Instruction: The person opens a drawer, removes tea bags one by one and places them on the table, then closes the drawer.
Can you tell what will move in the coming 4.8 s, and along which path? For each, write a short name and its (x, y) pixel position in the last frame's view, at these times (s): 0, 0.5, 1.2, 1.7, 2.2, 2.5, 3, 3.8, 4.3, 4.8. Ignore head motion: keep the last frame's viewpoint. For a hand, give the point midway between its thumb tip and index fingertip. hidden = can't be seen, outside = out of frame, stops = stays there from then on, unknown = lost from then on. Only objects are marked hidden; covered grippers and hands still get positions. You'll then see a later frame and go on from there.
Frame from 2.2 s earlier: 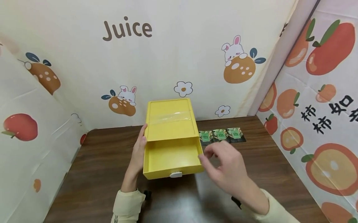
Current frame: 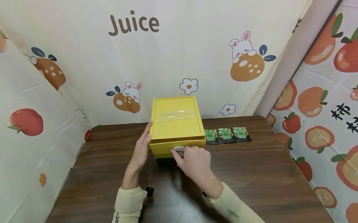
yellow drawer with white handle: (169, 155) (169, 155) (169, 155) (177, 154) (178, 155) (179, 158) (180, 164) (181, 167) stops
right hand: (180, 158) (179, 153) (179, 158) (179, 159) (180, 163) (180, 169) (181, 181) (183, 191) (182, 199) (172, 159)

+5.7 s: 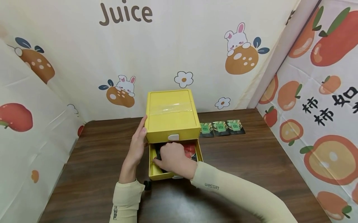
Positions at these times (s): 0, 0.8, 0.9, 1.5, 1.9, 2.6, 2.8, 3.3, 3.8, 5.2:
red and black tea bag: hidden hidden hidden (183, 153) (196, 157) (209, 154) (211, 150) (208, 150) stops
right hand: (160, 162) (167, 156) (167, 156) (180, 161) (196, 165) (210, 156) (211, 151) (208, 149) (201, 150) (209, 144)

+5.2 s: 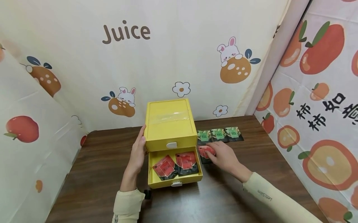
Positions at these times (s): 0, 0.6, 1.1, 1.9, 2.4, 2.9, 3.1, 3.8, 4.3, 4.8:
red and black tea bag: (187, 163) (187, 163) (184, 161) (184, 161) (188, 162) (219, 151) (221, 149) stops
right hand: (206, 150) (184, 166) (187, 172) (175, 163) (189, 167) (221, 154) (224, 152) (219, 149) (220, 153) (219, 153)

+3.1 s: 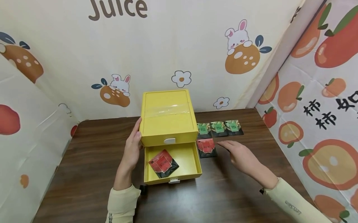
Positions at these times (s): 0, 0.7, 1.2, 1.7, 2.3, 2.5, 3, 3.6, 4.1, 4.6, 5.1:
right hand: (225, 149) (219, 145) (219, 149) (219, 149) (220, 148) (222, 146) (214, 142) (176, 165) (167, 170) (161, 165) (160, 165)

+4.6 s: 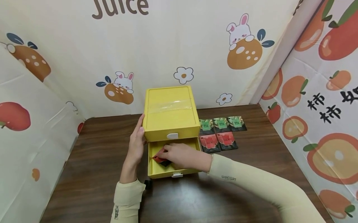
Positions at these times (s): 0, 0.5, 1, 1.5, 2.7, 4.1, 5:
red and black tea bag: (163, 159) (164, 161) (184, 162) (225, 147) (240, 137) stops
right hand: (164, 161) (163, 160) (186, 163) (223, 150) (243, 138) (238, 139) (197, 179)

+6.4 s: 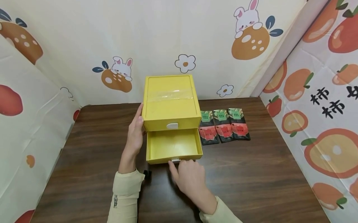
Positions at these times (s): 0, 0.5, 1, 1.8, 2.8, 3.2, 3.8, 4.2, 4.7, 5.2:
yellow drawer with white handle: (174, 146) (173, 140) (173, 134) stops
dark teal drawer with pull tab: hidden hidden (164, 142) (172, 143) (173, 148) (174, 154) (176, 158) stops
right hand: (176, 170) (174, 155) (172, 144) (172, 154) (173, 164) (175, 176) (175, 185) (175, 196) (173, 152) (175, 148)

